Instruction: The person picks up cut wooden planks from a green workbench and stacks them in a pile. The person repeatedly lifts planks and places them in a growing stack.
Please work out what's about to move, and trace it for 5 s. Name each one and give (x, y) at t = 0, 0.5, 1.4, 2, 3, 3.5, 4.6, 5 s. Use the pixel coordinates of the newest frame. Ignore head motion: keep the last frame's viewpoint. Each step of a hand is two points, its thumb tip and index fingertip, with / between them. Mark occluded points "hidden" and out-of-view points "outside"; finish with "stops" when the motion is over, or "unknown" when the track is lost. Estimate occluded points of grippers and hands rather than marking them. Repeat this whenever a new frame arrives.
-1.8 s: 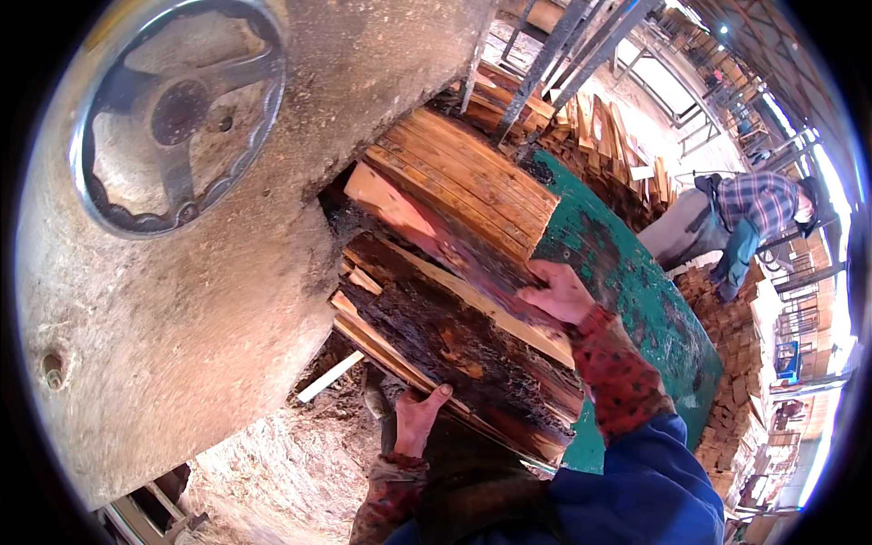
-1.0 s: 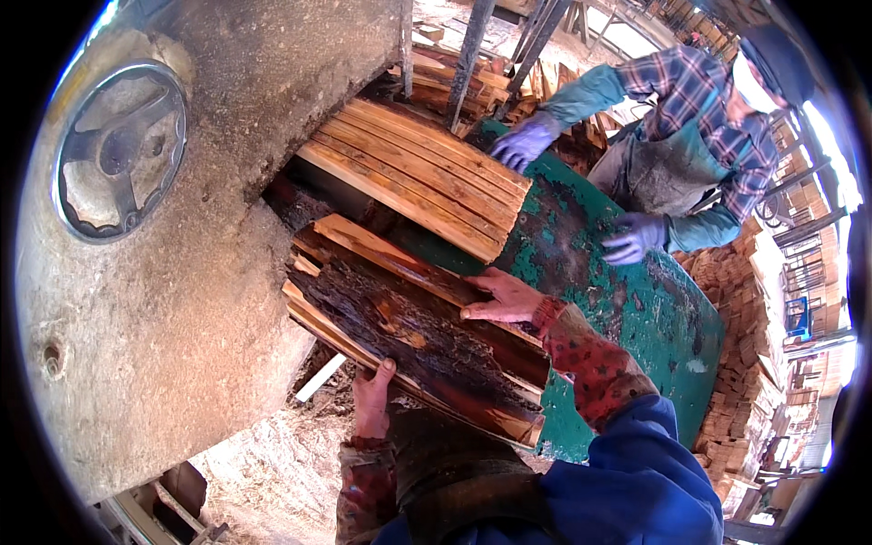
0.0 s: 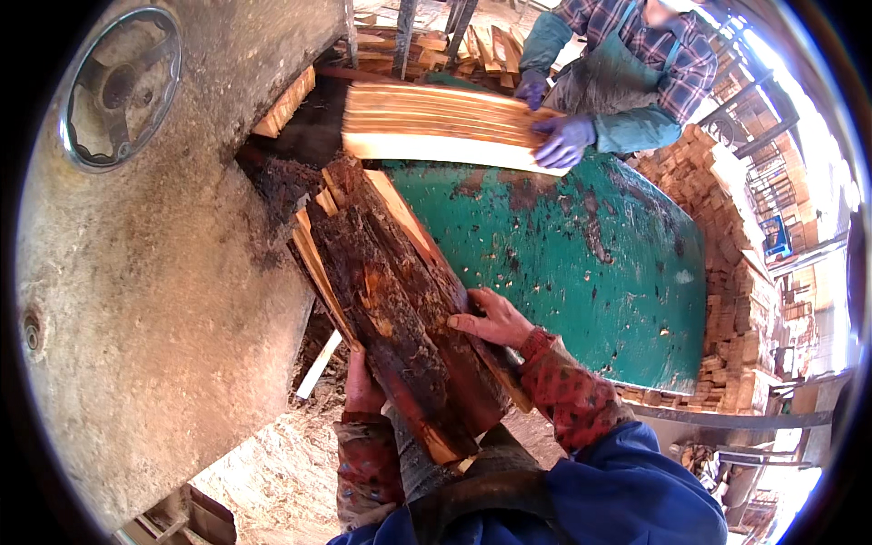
bundle of dark bark slabs: (395, 311) (397, 355) (442, 401) (478, 402) (667, 502) (692, 488) (712, 490) (707, 501)
reddish bark-edged slab: (433, 272) (444, 327) (495, 386) (554, 410) (689, 525) (710, 509) (724, 505) (715, 517)
left hand: (348, 341)/(374, 326) (349, 382)/(373, 368) (403, 430)/(437, 408) (418, 419)/(438, 397) (665, 509)/(651, 498) (697, 484)/(683, 484) (718, 482)/(711, 486) (716, 492)/(709, 494)
right hand: (451, 322)/(466, 298) (446, 401)/(462, 354) (494, 435)/(499, 398) (523, 483)/(535, 436) outside/(663, 538) (691, 529)/(689, 521) (716, 515)/(712, 512) (711, 520)/(705, 521)

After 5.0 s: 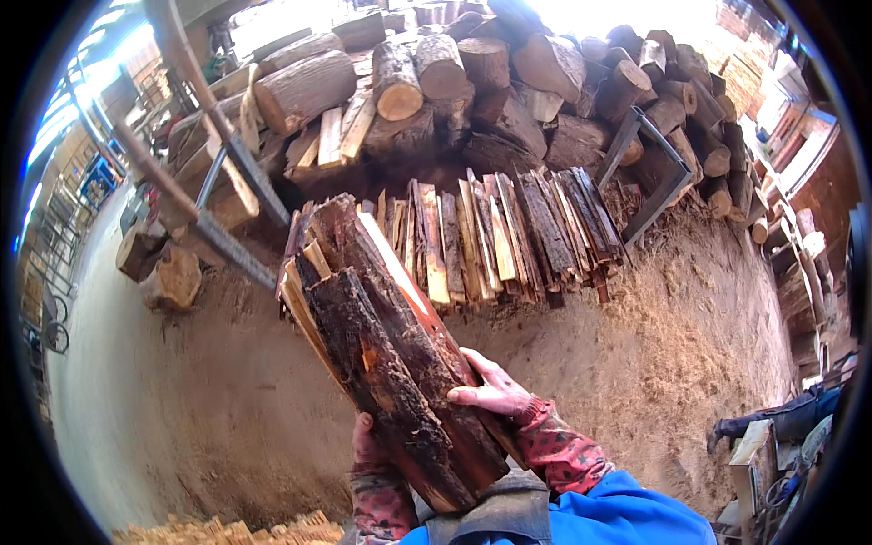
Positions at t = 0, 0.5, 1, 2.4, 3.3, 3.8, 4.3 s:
bundle of dark bark slabs: (388, 352) (419, 315) (424, 259) (435, 243) (435, 243) (435, 243) hidden
reddish bark-edged slab: (420, 311) (446, 274) hidden hidden hidden hidden hidden
left hand: (364, 418)/(376, 394) (388, 338)/(412, 339) (389, 265)/(401, 273) (443, 297)/(437, 278) (486, 443)/(479, 433) (504, 420)/(495, 409) (560, 430)/(559, 420)
right hand: (451, 399)/(450, 354) (455, 321)/(459, 311) (448, 256)/(457, 255) (451, 306)/(464, 287) (490, 489)/(498, 488) (487, 508)/(485, 509) (514, 510)/(509, 512)

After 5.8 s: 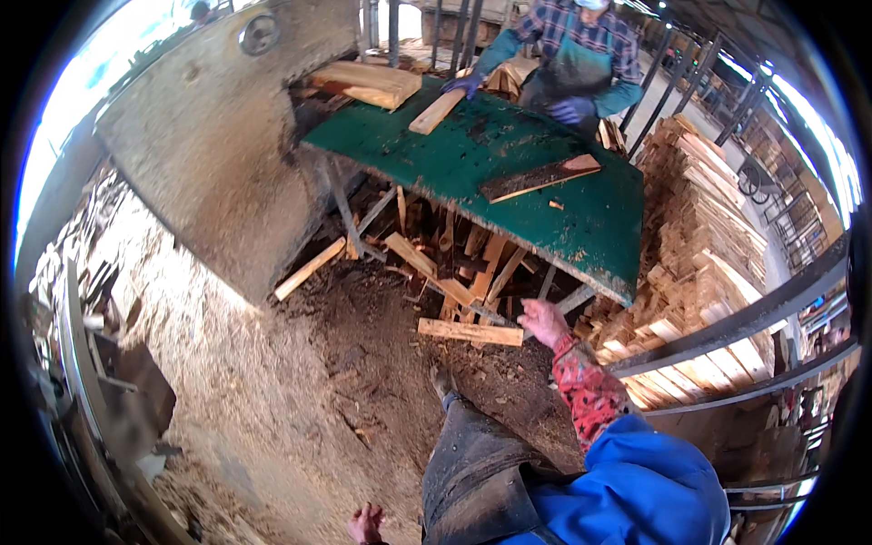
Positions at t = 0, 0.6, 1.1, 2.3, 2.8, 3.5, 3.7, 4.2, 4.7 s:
pair of bark-backed wood slabs: (540, 178) (540, 178) (559, 186) (549, 154) (535, 161) (499, 161) (493, 146) (465, 118) (376, 106)
right hand: (520, 321)/(523, 304) (514, 222)/(501, 201) (535, 242)/(562, 228) (517, 205)/(556, 195) (531, 198)/(534, 204) (478, 194)/(488, 202) (461, 191)/(474, 201) (434, 178)/(453, 192) (400, 169)/(415, 151)

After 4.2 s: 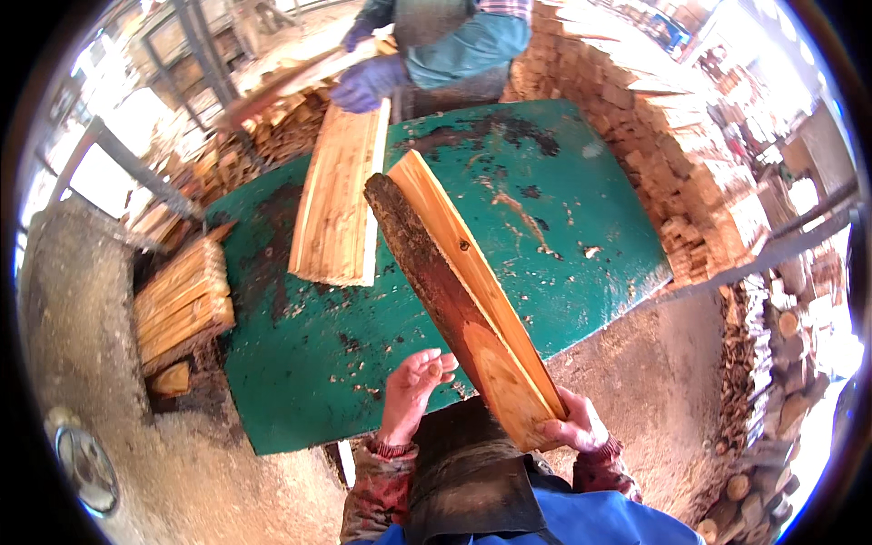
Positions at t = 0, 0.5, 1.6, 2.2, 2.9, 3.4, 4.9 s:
pair of bark-backed wood slabs: (463, 300) (315, 389) (297, 443) (285, 436) (286, 442) (290, 442) (278, 437)
pale tapered wood offcuts: hidden (179, 375) (179, 375) (209, 367) (308, 384) (225, 423) (239, 434)
left hand: (438, 363)/(440, 353) (323, 430)/(327, 420) (312, 438)/(310, 440) (305, 425)/(306, 426) (297, 433)/(297, 433) (295, 433)/(296, 431) (298, 430)/(293, 427)
right hand: (542, 428)/(534, 391) (457, 428)/(434, 388) (243, 394)/(219, 365) (224, 364)/(204, 350) (375, 356)/(341, 355) (297, 385)/(274, 371) (222, 359)/(196, 329)

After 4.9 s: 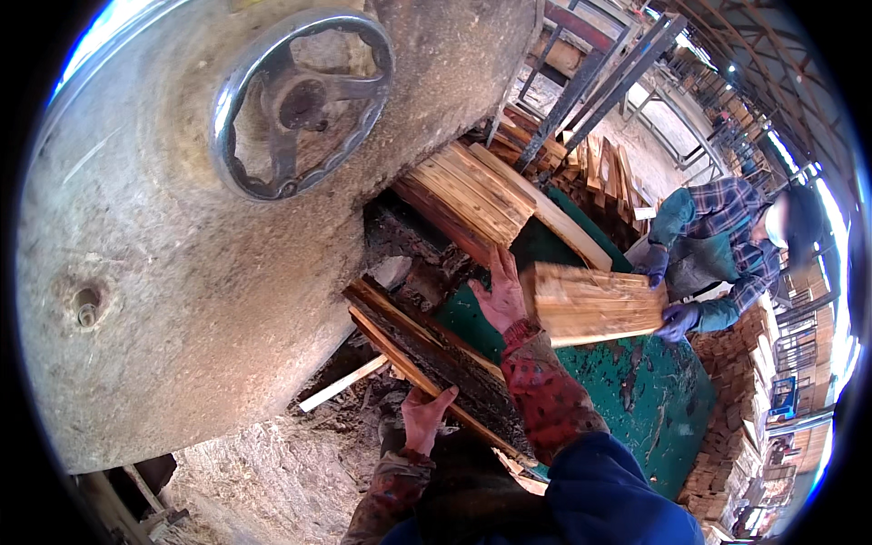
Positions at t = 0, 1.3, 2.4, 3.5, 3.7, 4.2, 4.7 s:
pair of bark-backed wood slabs: (433, 375) (440, 382) (437, 383) (445, 391) stops
long reddish-brown bark slab: (447, 222) (476, 325) (468, 351) (524, 366) (526, 367) (491, 355) (494, 355)
right hand: (474, 280)/(494, 243) (530, 379)/(532, 366) (520, 408)/(525, 372) (482, 429)/(491, 398) (483, 430)/(489, 399) (510, 356)/(515, 334) (562, 248)/(578, 232)

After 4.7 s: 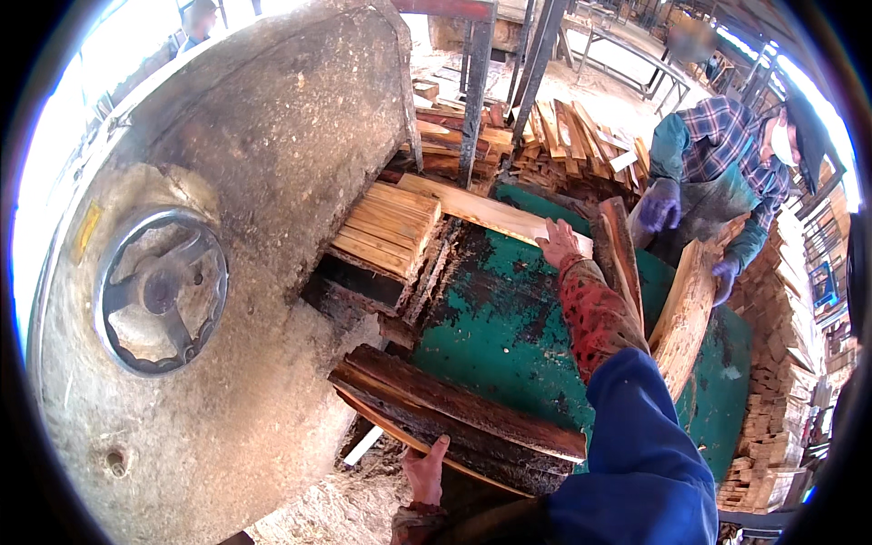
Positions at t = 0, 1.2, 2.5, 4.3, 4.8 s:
pale flat wood slab: (493, 215) (566, 296) (482, 385) (428, 388) (425, 386)
narrow rough bark slab: (613, 266) (613, 266) (621, 306) (454, 377) (460, 378)
right hand: (534, 243)/(546, 219) (580, 330)/(581, 334) (619, 375)/(635, 345) (511, 433)/(511, 402) (485, 408)/(493, 378)

